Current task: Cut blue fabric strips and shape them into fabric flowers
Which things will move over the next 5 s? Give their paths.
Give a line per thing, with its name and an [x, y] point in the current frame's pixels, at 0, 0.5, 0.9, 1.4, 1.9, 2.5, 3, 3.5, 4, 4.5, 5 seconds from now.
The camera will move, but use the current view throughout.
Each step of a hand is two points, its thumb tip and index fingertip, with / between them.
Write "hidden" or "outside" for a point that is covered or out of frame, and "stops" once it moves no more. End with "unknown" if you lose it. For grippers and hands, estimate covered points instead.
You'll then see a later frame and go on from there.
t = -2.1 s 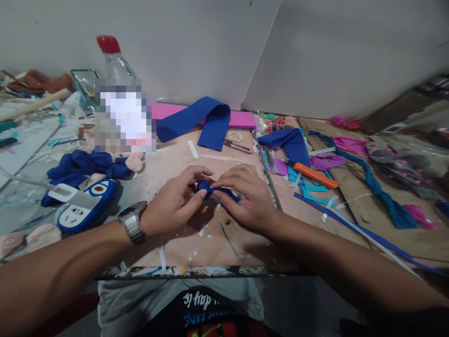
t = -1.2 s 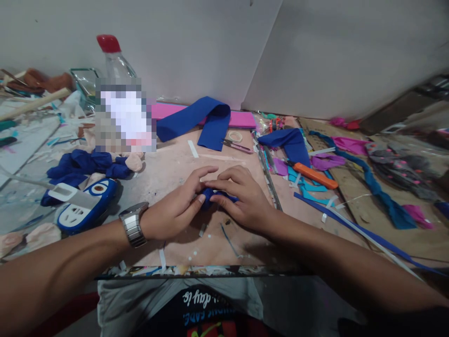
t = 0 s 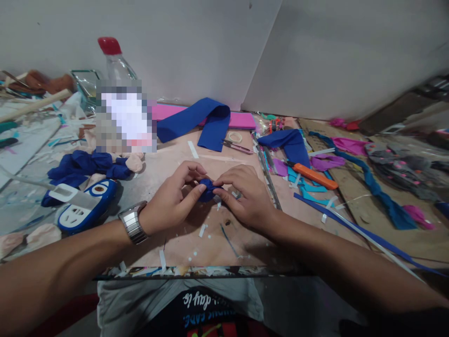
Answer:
blue fabric flower: [207, 189] [208, 192] [208, 192] [207, 192] [207, 193] [208, 202] [211, 193] [214, 185] [214, 184] [210, 191] [209, 188]
left hand: [206, 186]/[206, 174] [205, 190]/[215, 180] [212, 196]/[219, 181] [206, 189]/[213, 173] [211, 196]/[217, 174] [208, 204]/[215, 164] [212, 197]/[216, 173] [209, 192]/[210, 173] [210, 189]/[209, 176] [215, 196]/[215, 180] [209, 186]/[210, 177]
right hand: [213, 191]/[214, 187] [211, 193]/[217, 193] [210, 193]/[217, 191] [213, 191]/[214, 189] [211, 193]/[215, 193] [209, 202]/[201, 191] [215, 196]/[211, 184] [223, 188]/[221, 175] [224, 188]/[221, 177] [211, 203]/[211, 187] [213, 196]/[218, 190]

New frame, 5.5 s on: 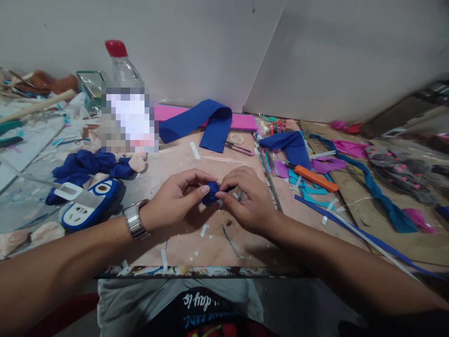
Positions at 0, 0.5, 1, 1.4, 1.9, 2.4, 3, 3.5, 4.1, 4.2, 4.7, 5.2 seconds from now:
blue fabric flower: [211, 191] [211, 190] [213, 192] [212, 196] [213, 200] [210, 198] [212, 209] [215, 191] [217, 190] [215, 192] [215, 206] [214, 201]
left hand: [213, 188]/[217, 183] [214, 190]/[217, 181] [214, 192]/[217, 181] [213, 191]/[217, 182] [212, 191]/[217, 185] [213, 189]/[217, 184] [215, 194]/[216, 178] [213, 184]/[200, 178] [215, 192]/[201, 184] [213, 190]/[201, 175] [218, 201]/[219, 185] [217, 197]/[216, 186]
right hand: [215, 195]/[221, 193] [216, 195]/[221, 191] [217, 193]/[221, 192] [216, 194]/[219, 192] [215, 195]/[220, 193] [216, 196]/[220, 194] [214, 200]/[205, 189] [227, 185]/[226, 176] [229, 180]/[227, 172] [225, 183]/[223, 176] [217, 201]/[212, 192] [216, 195]/[222, 190]

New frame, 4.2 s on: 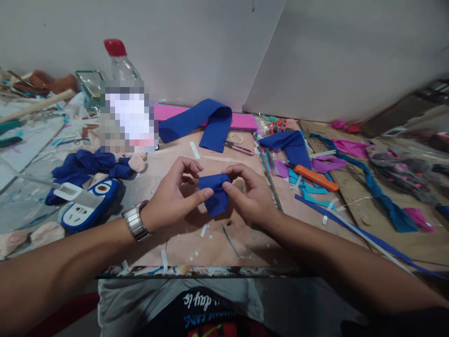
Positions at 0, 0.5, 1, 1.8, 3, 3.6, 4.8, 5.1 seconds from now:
blue fabric flower: [215, 192] [215, 206] [214, 201] [210, 199] stops
left hand: [213, 189]/[201, 175] [218, 200]/[219, 185] [217, 197]/[217, 186] [209, 186]/[210, 182] [210, 188]/[213, 184] [215, 193]/[213, 185] [211, 188]/[213, 182] [211, 189]/[215, 181]
right hand: [225, 183]/[223, 176] [217, 200]/[212, 192] [216, 195]/[222, 190] [214, 200]/[217, 190] [219, 191]/[219, 189] [216, 193]/[219, 188] [216, 192]/[217, 192] [217, 190]/[218, 193]

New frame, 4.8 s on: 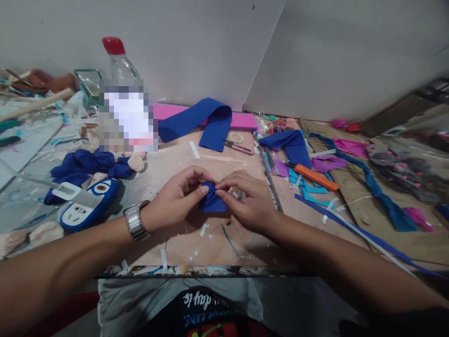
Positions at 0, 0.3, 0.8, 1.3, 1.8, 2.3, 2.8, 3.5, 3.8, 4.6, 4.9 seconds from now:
blue fabric flower: [210, 198] [211, 197] [210, 196] [208, 195] [207, 201] [211, 178] [215, 176] [214, 176] [214, 183] [210, 195] [209, 199]
left hand: [210, 187]/[213, 181] [210, 189]/[215, 181] [209, 187]/[214, 176] [210, 187]/[216, 171] [216, 192]/[217, 167] [209, 181]/[197, 183] [210, 181]/[201, 184] [210, 185]/[201, 188] [208, 186]/[206, 172] [218, 205]/[220, 193] [218, 208]/[218, 216]
right hand: [216, 191]/[216, 191] [217, 190]/[218, 192] [215, 190]/[218, 193] [213, 189]/[221, 191] [213, 199]/[199, 188] [220, 184]/[216, 171] [223, 178]/[221, 166] [223, 176]/[221, 161] [220, 180]/[219, 166] [215, 195]/[212, 178] [215, 197]/[211, 180]

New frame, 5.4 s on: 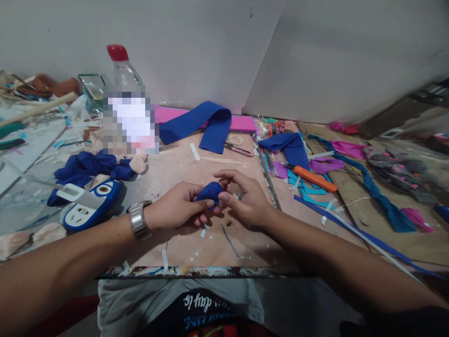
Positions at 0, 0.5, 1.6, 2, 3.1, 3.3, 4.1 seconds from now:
blue fabric flower: [210, 194] [211, 191] [213, 190] [214, 189] [209, 181] [210, 181] [210, 184]
left hand: [217, 203]/[217, 212] [217, 202]/[215, 211] [212, 192]/[205, 203] [213, 195]/[207, 207] [215, 186]/[208, 198] [217, 190]/[209, 198] [219, 198]/[212, 203]
right hand: [216, 196]/[213, 179] [210, 199]/[215, 196] [210, 197]/[214, 198] [211, 193]/[212, 195] [220, 192]/[212, 188] [218, 192]/[212, 191] [216, 192]/[216, 193]

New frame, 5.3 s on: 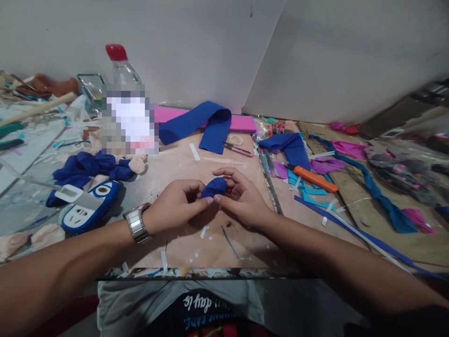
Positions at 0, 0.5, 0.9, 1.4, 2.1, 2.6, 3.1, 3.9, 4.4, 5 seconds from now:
blue fabric flower: [214, 188] [216, 196] [217, 192] [213, 203] [209, 208] [208, 205] [209, 200] [204, 201] [203, 199] [205, 196]
left hand: [215, 200]/[207, 204] [212, 200]/[207, 206] [215, 198]/[208, 202] [213, 199]/[209, 203] [212, 193]/[208, 200] [215, 189]/[209, 195] [216, 197]/[211, 197] [210, 204]/[211, 186] [209, 202]/[212, 187] [216, 199]/[211, 195]
right hand: [213, 198]/[213, 175] [212, 201]/[211, 186] [211, 200]/[213, 187] [211, 198]/[214, 193] [215, 201]/[212, 198] [217, 199]/[209, 197] [217, 194]/[214, 192] [209, 199]/[209, 196] [209, 201]/[210, 197] [213, 193]/[213, 193]

